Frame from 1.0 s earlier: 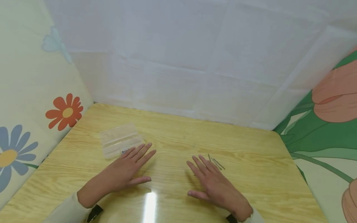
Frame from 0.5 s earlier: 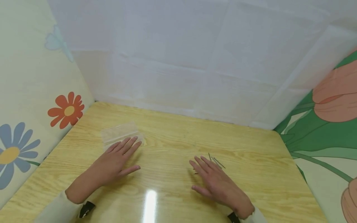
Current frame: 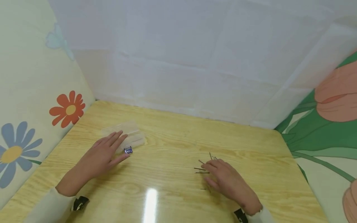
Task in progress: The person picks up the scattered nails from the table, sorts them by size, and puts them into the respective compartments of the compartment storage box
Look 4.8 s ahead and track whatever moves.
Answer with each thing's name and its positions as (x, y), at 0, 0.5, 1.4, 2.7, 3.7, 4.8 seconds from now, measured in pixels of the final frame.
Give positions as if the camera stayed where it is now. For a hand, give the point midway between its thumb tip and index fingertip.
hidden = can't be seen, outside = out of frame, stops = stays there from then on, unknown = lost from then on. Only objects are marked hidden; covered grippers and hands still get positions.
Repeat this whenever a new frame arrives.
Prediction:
long metal nail: (202, 173) (202, 173) (203, 173) (202, 173) (184, 160) (152, 143)
left hand: (121, 146) (114, 145) (109, 145) (110, 148) stops
right hand: (196, 173) (202, 172) (202, 173) (203, 174) (186, 161) (154, 144)

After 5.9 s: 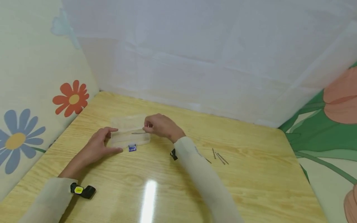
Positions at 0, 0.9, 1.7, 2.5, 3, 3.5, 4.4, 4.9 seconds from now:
long metal nail: (220, 159) hidden hidden hidden (220, 159) (220, 159) (220, 160) (212, 155)
right hand: (139, 130) (176, 141) (201, 156) (213, 159) (216, 162) (217, 162) (218, 163) (210, 158)

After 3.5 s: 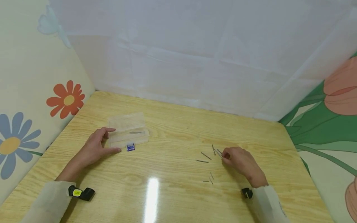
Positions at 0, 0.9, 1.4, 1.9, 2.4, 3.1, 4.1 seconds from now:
long metal nail: (220, 155) (220, 156) (212, 151) (195, 145) (173, 142) (153, 134) (138, 131)
right hand: (217, 158) (218, 159) (210, 155) (192, 148) (172, 144) (152, 136) (137, 128)

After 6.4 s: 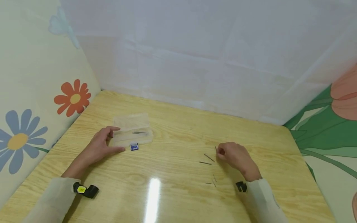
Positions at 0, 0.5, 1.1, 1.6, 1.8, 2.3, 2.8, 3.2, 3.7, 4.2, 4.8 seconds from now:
medium metal nail: (216, 151) (217, 151) (215, 153) (216, 154) (216, 153) (216, 151) (204, 147) (190, 140) (170, 137) (155, 132) (145, 128)
right hand: (212, 155) (212, 157) (215, 158) (215, 158) (216, 159) (215, 156) (202, 150) (187, 142) (169, 140) (154, 134) (145, 130)

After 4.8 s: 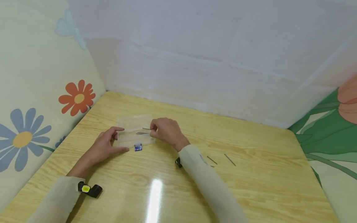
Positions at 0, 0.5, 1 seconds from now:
right hand: (147, 131) (147, 130) (164, 133)

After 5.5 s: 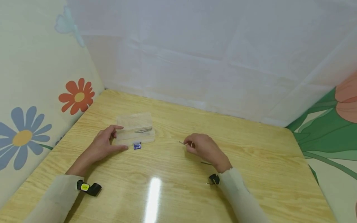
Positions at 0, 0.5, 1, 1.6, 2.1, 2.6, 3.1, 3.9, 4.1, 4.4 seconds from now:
long metal nail: (185, 144) (163, 140) (151, 136) (145, 139) stops
right hand: (179, 145) (158, 141) (147, 136) (141, 135) (157, 136) (183, 140) (199, 152) (208, 160) stops

